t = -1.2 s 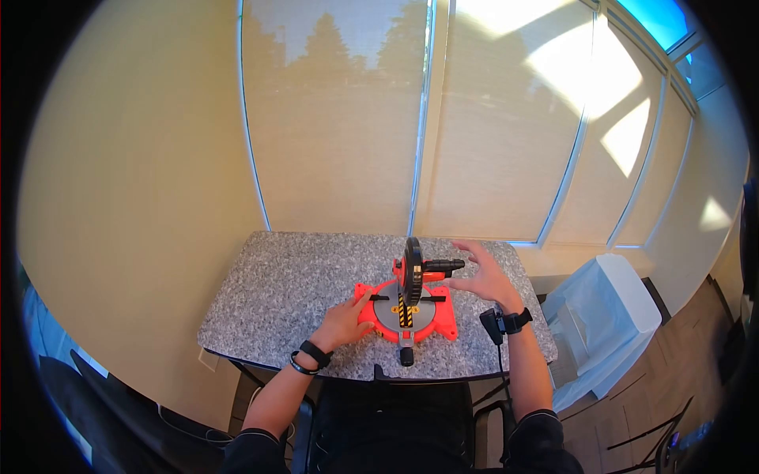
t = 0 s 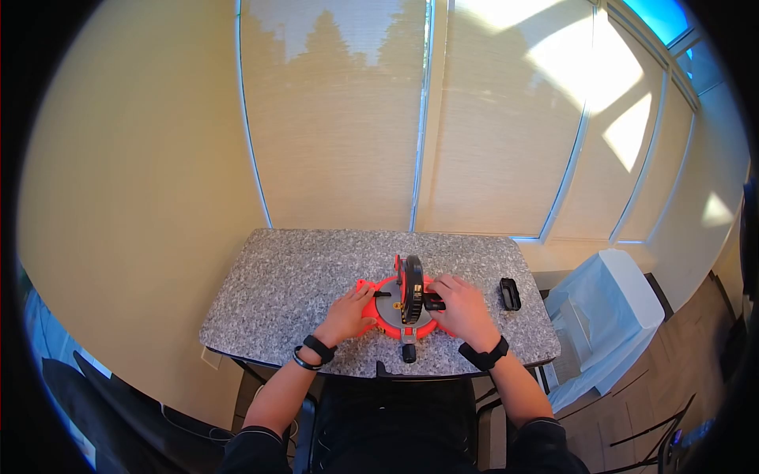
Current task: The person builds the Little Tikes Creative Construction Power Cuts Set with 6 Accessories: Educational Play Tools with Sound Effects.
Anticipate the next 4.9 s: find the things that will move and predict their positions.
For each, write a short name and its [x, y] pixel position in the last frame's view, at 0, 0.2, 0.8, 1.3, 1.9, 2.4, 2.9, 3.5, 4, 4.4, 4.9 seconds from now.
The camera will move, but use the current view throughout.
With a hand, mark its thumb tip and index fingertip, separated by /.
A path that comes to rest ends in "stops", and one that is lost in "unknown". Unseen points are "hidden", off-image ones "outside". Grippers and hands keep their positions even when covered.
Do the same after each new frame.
black and red toy miter saw arm: [413, 288] [412, 292] [412, 292] [414, 280] [415, 271] [415, 275] [412, 291] [413, 294] [414, 281] [416, 273] [416, 271]
right hand: [433, 310]/[433, 288] [433, 314]/[432, 293] [432, 320]/[431, 295] [432, 302]/[433, 273] [434, 285]/[435, 256] [434, 295]/[434, 271] [430, 320]/[429, 296] [426, 324]/[427, 301] [433, 317]/[435, 279] [449, 308]/[454, 269] [490, 294]/[503, 274]

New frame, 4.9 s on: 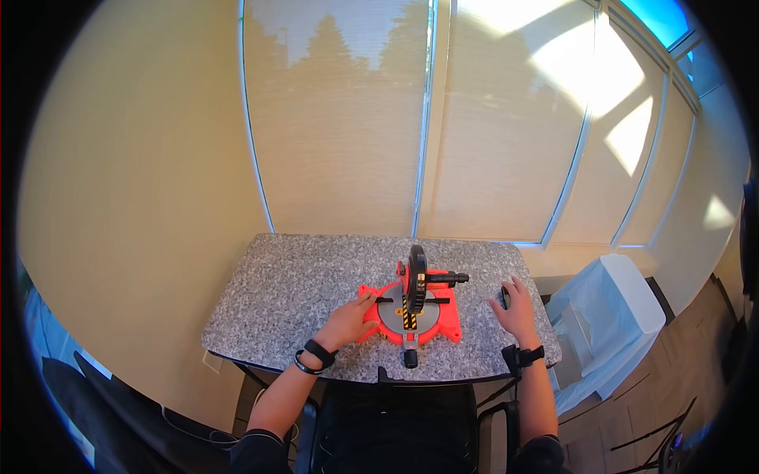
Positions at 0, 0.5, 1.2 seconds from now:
left hand: [376, 322]/[373, 291] [376, 321]/[374, 291] [369, 306]/[363, 275]
right hand: [492, 300]/[505, 280] [499, 311]/[510, 308] [519, 294]/[524, 295]

